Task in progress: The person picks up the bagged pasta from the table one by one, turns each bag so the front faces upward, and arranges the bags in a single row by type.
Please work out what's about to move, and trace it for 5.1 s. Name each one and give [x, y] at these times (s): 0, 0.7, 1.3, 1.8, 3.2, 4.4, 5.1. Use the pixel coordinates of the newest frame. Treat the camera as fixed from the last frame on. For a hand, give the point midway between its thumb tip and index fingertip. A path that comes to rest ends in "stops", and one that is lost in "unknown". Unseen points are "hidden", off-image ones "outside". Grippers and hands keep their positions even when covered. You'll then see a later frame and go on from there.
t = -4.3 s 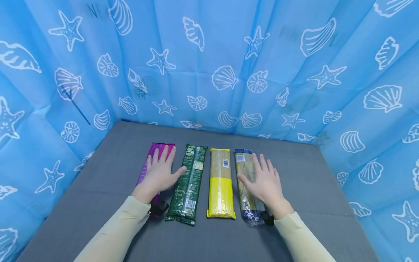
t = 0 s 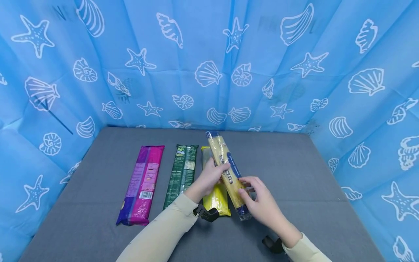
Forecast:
clear and navy spaghetti bag: [228, 175] [232, 180] [245, 172] [257, 174] [259, 156] stops
left hand: [231, 161] [234, 165] [245, 172] [261, 193] [260, 177] [217, 160] [215, 166]
right hand: [242, 186] [245, 187] [260, 179] [271, 178] [271, 165] [240, 171] [225, 189]

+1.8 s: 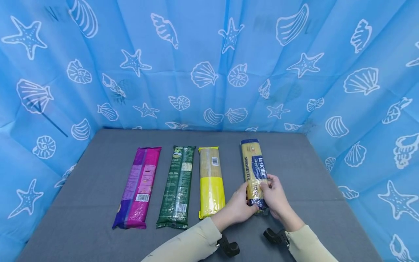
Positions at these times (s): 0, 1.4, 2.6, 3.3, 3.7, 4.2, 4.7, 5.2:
clear and navy spaghetti bag: [255, 175] [256, 157] stops
yellow spaghetti bag: [211, 181] [211, 181] [211, 181] [211, 181] [211, 181] [214, 183] [218, 181] [219, 178]
left hand: [258, 193] [257, 177] [214, 161] [212, 167] [213, 170] [214, 170] [215, 168] [216, 165]
right hand: [268, 178] [268, 165] [237, 172] [222, 190] [220, 193] [222, 192] [226, 187] [226, 185]

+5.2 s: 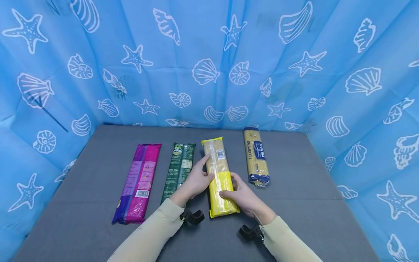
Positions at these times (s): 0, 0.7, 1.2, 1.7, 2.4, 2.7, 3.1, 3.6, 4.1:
yellow spaghetti bag: [219, 175] [220, 154] [209, 160] [208, 163] [208, 166] [209, 169] [212, 173] [221, 161] [232, 150]
left hand: [216, 163] [216, 154] [209, 155] [208, 158] [203, 152] [204, 153] [206, 155] [216, 159] [229, 169]
right hand: [226, 183] [233, 169] [227, 174] [223, 180] [224, 179] [225, 179] [226, 182] [235, 170] [243, 159]

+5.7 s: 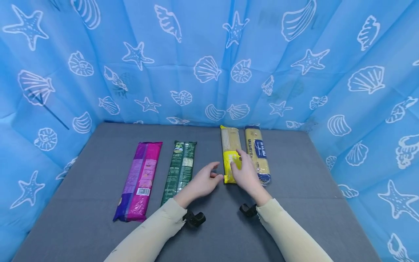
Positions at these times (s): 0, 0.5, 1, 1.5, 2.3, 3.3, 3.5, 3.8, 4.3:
green Olivoila spaghetti bag: [179, 178] [179, 178] [178, 180] [178, 179] [179, 179] [188, 173] [191, 172] [194, 168] [192, 153]
left hand: [225, 169] [190, 158] [177, 161] [178, 163] [183, 163] [186, 153] [186, 153] [187, 153] [189, 146]
right hand: [238, 156] [212, 164] [193, 179] [189, 185] [187, 185] [197, 177] [199, 175] [203, 170] [203, 165]

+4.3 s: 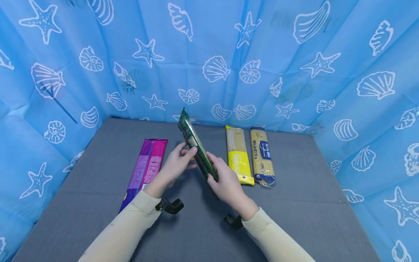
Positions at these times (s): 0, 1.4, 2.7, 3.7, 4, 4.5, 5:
green Olivoila spaghetti bag: [199, 152] [189, 157] [206, 154] [210, 155] stops
left hand: [196, 144] [186, 144] [204, 161] [210, 164] [209, 164] [199, 157] [171, 154]
right hand: [210, 164] [205, 173] [218, 161] [217, 162] [216, 163] [212, 157] [185, 166]

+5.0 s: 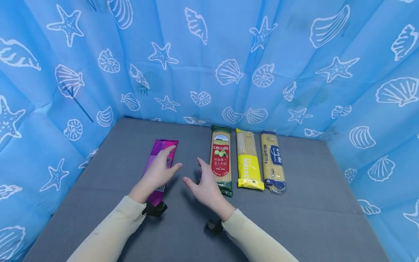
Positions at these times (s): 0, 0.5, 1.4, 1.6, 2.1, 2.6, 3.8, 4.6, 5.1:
pink and purple spaghetti bag: [156, 176] [156, 176] [156, 176] [157, 174] [167, 166] [182, 165] [181, 152] [181, 155] [180, 157]
left hand: [182, 155] [164, 156] [160, 163] [159, 161] [166, 152] [179, 152] [182, 142] [180, 147] [178, 146]
right hand: [195, 168] [175, 179] [165, 187] [165, 187] [176, 174] [190, 172] [194, 168] [193, 173] [199, 170]

